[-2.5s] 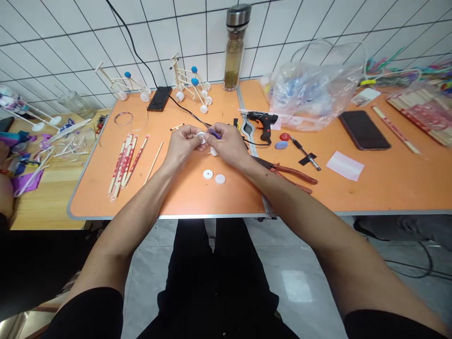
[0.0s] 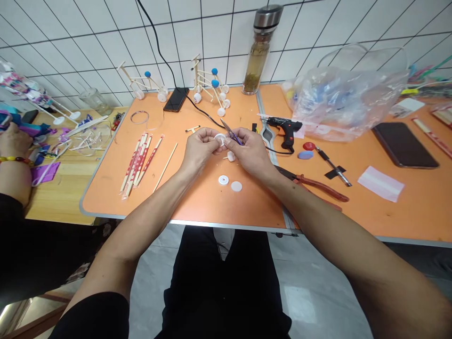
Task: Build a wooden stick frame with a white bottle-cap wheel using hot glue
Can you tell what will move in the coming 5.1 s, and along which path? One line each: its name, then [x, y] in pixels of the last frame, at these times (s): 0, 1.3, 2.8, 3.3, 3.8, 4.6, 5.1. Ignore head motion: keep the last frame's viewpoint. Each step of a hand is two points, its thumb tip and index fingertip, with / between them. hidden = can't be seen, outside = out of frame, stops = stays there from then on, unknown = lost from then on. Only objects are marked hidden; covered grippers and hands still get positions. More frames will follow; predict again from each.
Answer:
white bottle cap: [220, 140] [218, 142] [219, 134] [221, 134] [222, 132] stops
left hand: [222, 142]/[219, 138] [218, 145]/[221, 143] [216, 133]/[220, 130] [219, 132]/[222, 131] [225, 133]/[224, 129] stops
right hand: [216, 137]/[226, 143] [220, 143]/[223, 145] [232, 142]/[233, 142] [231, 141]/[232, 143] [235, 142]/[231, 141] [223, 136]/[232, 146] [226, 142]/[236, 148]

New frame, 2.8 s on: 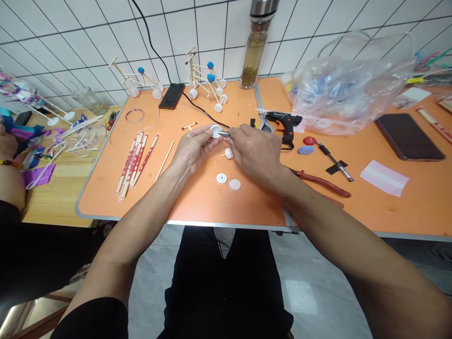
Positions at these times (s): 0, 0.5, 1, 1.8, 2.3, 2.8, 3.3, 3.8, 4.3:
left hand: [213, 130]/[217, 127] [215, 129]/[219, 127] [221, 129]/[221, 125] [225, 128]/[222, 122] [225, 131]/[224, 126] [227, 129]/[225, 132] [228, 130]/[224, 132] [211, 119]/[213, 121] [215, 119]/[217, 125]
right hand: [230, 138]/[230, 138] [228, 138]/[230, 140] [233, 139]/[229, 138] [219, 132]/[230, 143] [222, 138]/[233, 145] [223, 142]/[226, 152] [224, 142]/[229, 149] [228, 140]/[227, 137] [231, 140]/[228, 139]

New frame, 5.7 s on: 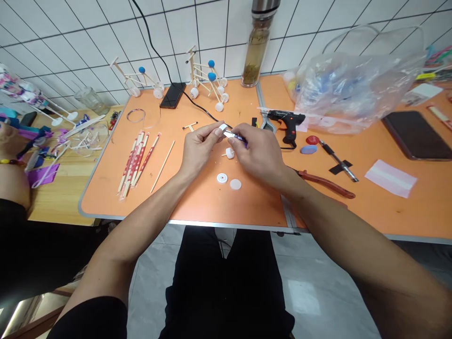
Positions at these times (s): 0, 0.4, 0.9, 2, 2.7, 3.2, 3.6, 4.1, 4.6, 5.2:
white bottle cap: [222, 127] [217, 122] [205, 123] [214, 128] [218, 130] [219, 129] [219, 129] [220, 127] stops
white bottle cap on a wooden axle: [230, 153] [230, 153] [230, 153] [231, 135] [223, 134] stops
purple-handled thread snips: [234, 136] [228, 134] [244, 167] [240, 170] stops
left hand: [224, 126]/[226, 124] [217, 120]/[217, 118] [201, 120]/[205, 120] [210, 125]/[214, 124] [215, 129]/[217, 127] [215, 128]/[217, 126] [217, 126]/[217, 125] [219, 124]/[219, 124] [220, 125]/[221, 123] [222, 127]/[223, 123]
right hand: [228, 139]/[229, 143] [223, 135]/[230, 141] [246, 169]/[251, 168] [224, 142]/[224, 133] [228, 135]/[217, 131] [233, 133]/[228, 137] [233, 134]/[229, 138] [232, 134]/[231, 138] [225, 135]/[229, 147] [224, 139]/[231, 146]

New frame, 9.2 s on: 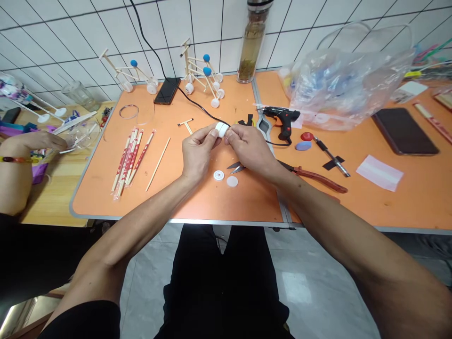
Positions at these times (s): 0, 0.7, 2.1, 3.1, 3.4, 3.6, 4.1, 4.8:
white bottle cap: [220, 127] [216, 128] [210, 147] hidden hidden hidden [206, 146] [215, 135]
white bottle cap on a wooden axle: [223, 131] [220, 132] [223, 139] [220, 137] [220, 140] [222, 141] [229, 131] [223, 135]
left hand: [222, 126]/[220, 125] [215, 123]/[215, 125] [219, 138]/[215, 135] [233, 134]/[220, 143] [233, 135]/[219, 144] [235, 137]/[219, 147] [216, 134]/[216, 133] [229, 144]/[221, 128]
right hand: [224, 131]/[228, 145] [218, 143]/[219, 131] [218, 145]/[216, 139] [224, 134]/[226, 140] [225, 137]/[228, 143] [227, 141]/[226, 145] [234, 132]/[234, 135] [232, 136]/[229, 139]

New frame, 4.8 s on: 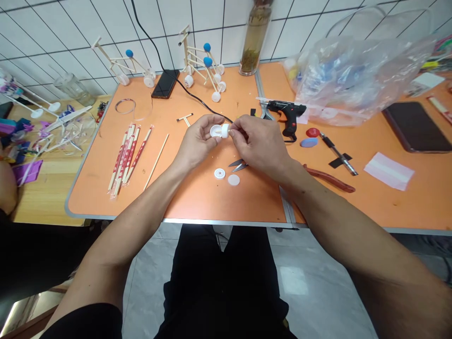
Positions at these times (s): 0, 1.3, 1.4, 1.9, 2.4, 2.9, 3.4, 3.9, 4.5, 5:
white bottle cap: [216, 131] [218, 124] [219, 124] [218, 121] stops
left hand: [231, 140]/[222, 123] [219, 123]/[218, 119] [219, 123]/[218, 118] [220, 122]/[218, 117] [222, 123]/[219, 117] [221, 121]/[217, 116] [220, 124]/[218, 117] [221, 125]/[217, 118] [217, 119]/[215, 115] [224, 122]/[219, 116]
right hand: [234, 132]/[231, 136] [232, 128]/[232, 132] [233, 127]/[233, 132] [233, 130]/[232, 133] [231, 132]/[231, 141] [229, 129]/[232, 144] [229, 129]/[234, 145] [228, 130]/[235, 142] [230, 127]/[239, 138] [229, 129]/[236, 139]

